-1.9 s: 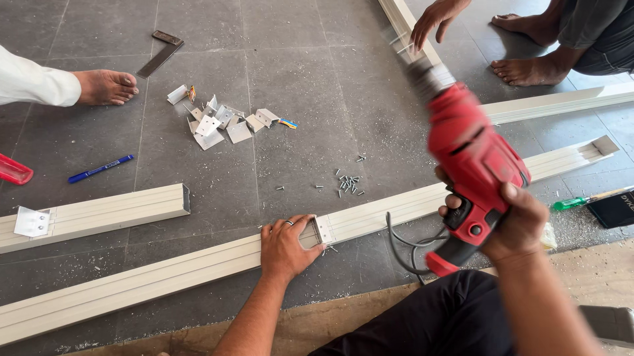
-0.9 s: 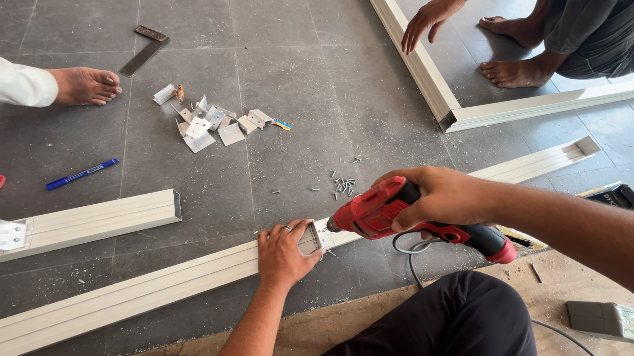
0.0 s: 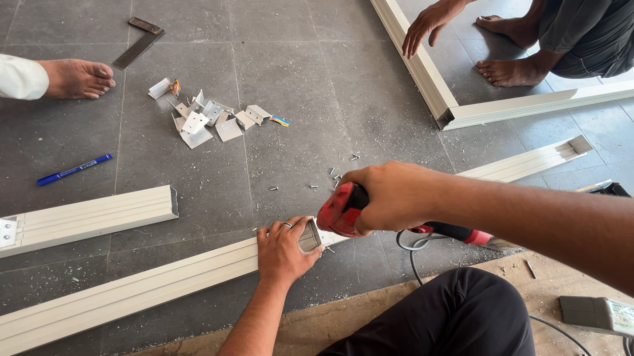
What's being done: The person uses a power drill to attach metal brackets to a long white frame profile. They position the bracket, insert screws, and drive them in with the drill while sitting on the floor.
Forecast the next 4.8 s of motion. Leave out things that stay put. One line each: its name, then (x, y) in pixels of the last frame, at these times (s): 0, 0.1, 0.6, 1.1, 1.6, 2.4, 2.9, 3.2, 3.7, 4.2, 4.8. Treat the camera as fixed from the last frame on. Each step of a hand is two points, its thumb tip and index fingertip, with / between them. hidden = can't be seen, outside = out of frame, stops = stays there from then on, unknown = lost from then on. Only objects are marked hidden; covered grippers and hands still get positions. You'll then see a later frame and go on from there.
red and black power drill: (344, 210) (339, 211) (337, 212) (340, 211) (334, 214) (339, 212) (335, 214) stops
right hand: (361, 237)/(343, 194) (360, 238)/(340, 194) (359, 239)/(340, 201) (364, 236)/(341, 194) (362, 236)/(333, 201) (368, 234)/(338, 202) (363, 236)/(334, 202) (364, 235)/(330, 202) (363, 236)/(327, 200) (364, 234)/(330, 200) (369, 235)/(332, 204)

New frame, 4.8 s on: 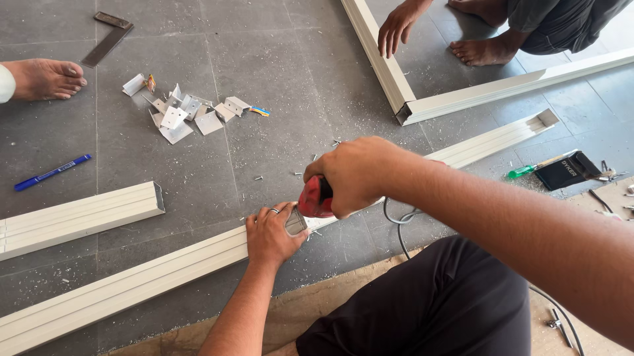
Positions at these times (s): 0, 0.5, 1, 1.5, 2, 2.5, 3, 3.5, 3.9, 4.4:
red and black power drill: (317, 197) (323, 191) (325, 185) (327, 194) (320, 196) (330, 200) (323, 202) (327, 202) (328, 200) (329, 197)
right hand: (350, 211)/(314, 185) (355, 209)/(322, 177) (353, 205)/(330, 168) (350, 215)/(327, 178) (353, 203)/(303, 186) (366, 201)/(314, 196) (357, 208)/(310, 196) (360, 203)/(317, 197) (368, 205)/(327, 199) (362, 201)/(314, 188)

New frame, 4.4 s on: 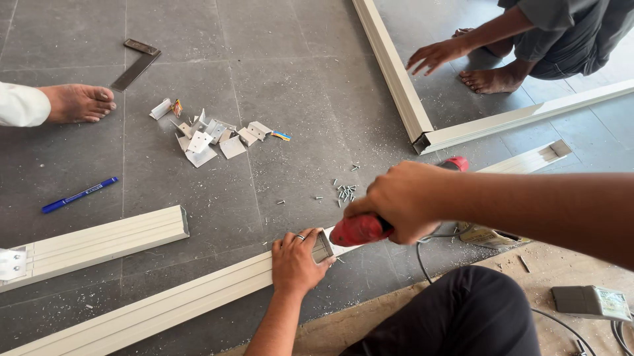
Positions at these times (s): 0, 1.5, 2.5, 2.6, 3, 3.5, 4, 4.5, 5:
red and black power drill: (364, 228) (412, 189) (397, 200) (389, 204) (383, 216) (430, 204) (445, 224) (427, 225) (408, 224)
left hand: (334, 261)/(317, 229) (332, 252)/(312, 212) (290, 176)/(296, 174) (281, 178)/(289, 177) (278, 181)/(287, 180) (329, 230)/(312, 195) (342, 256)/(322, 224) stops
right hand: (399, 234)/(347, 218) (427, 194)/(410, 190) (409, 204)/(394, 203) (405, 211)/(388, 207) (398, 226)/(382, 212) (453, 216)/(429, 201) (471, 238)/(460, 216) (441, 245)/(424, 212) (414, 247)/(400, 207)

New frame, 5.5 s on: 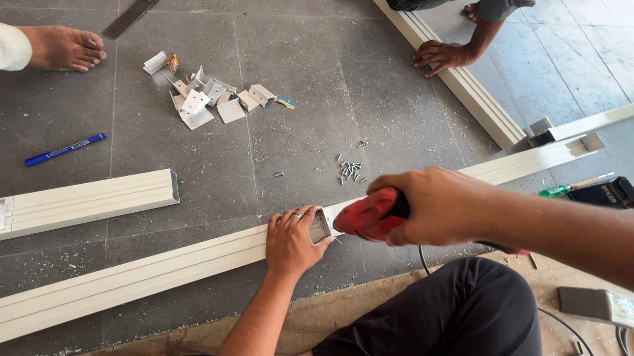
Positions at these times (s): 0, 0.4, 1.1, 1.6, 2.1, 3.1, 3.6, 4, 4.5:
red and black power drill: (373, 215) (363, 219) (358, 223) (356, 221) (360, 221) (360, 214) (367, 223) stops
right hand: (391, 247)/(375, 196) (395, 247)/(362, 200) (393, 240)/(350, 205) (395, 236)/(352, 205) (400, 239)/(352, 207) (382, 240)/(362, 194) (400, 241)/(348, 204) (412, 243)/(354, 218) (415, 243)/(349, 216)

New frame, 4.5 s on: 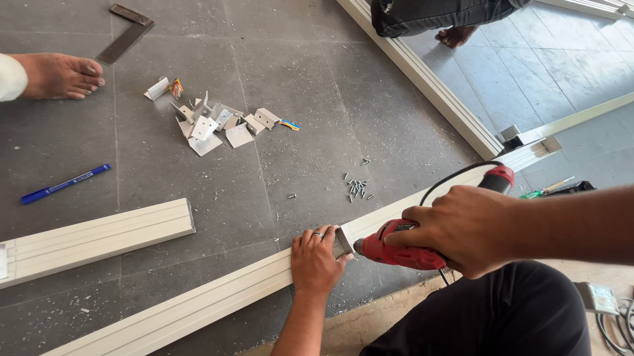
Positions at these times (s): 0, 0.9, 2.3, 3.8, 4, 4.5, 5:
red and black power drill: (401, 247) (404, 246) (389, 237) (404, 235) (399, 236) (395, 243) (393, 239)
right hand: (453, 262)/(384, 240) (439, 270)/(402, 229) (427, 265)/(412, 242) (434, 263)/(412, 230) (426, 254)/(411, 230) (432, 257)/(405, 231) (427, 256)/(407, 234)

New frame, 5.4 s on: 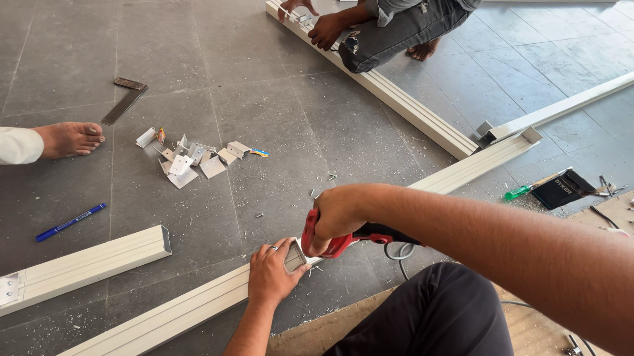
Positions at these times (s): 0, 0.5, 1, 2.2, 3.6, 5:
red and black power drill: (325, 237) (323, 237) (329, 238) (378, 203) (351, 203) hidden
left hand: (310, 269)/(291, 239) (311, 268)/(291, 238) (311, 268)/(292, 237) (313, 247)/(305, 244) (305, 263)/(286, 231) outside
right hand: (319, 258)/(327, 234) (328, 252)/(335, 241) (333, 249)/(334, 237) (392, 203)/(369, 200) (363, 203)/(348, 205) unknown

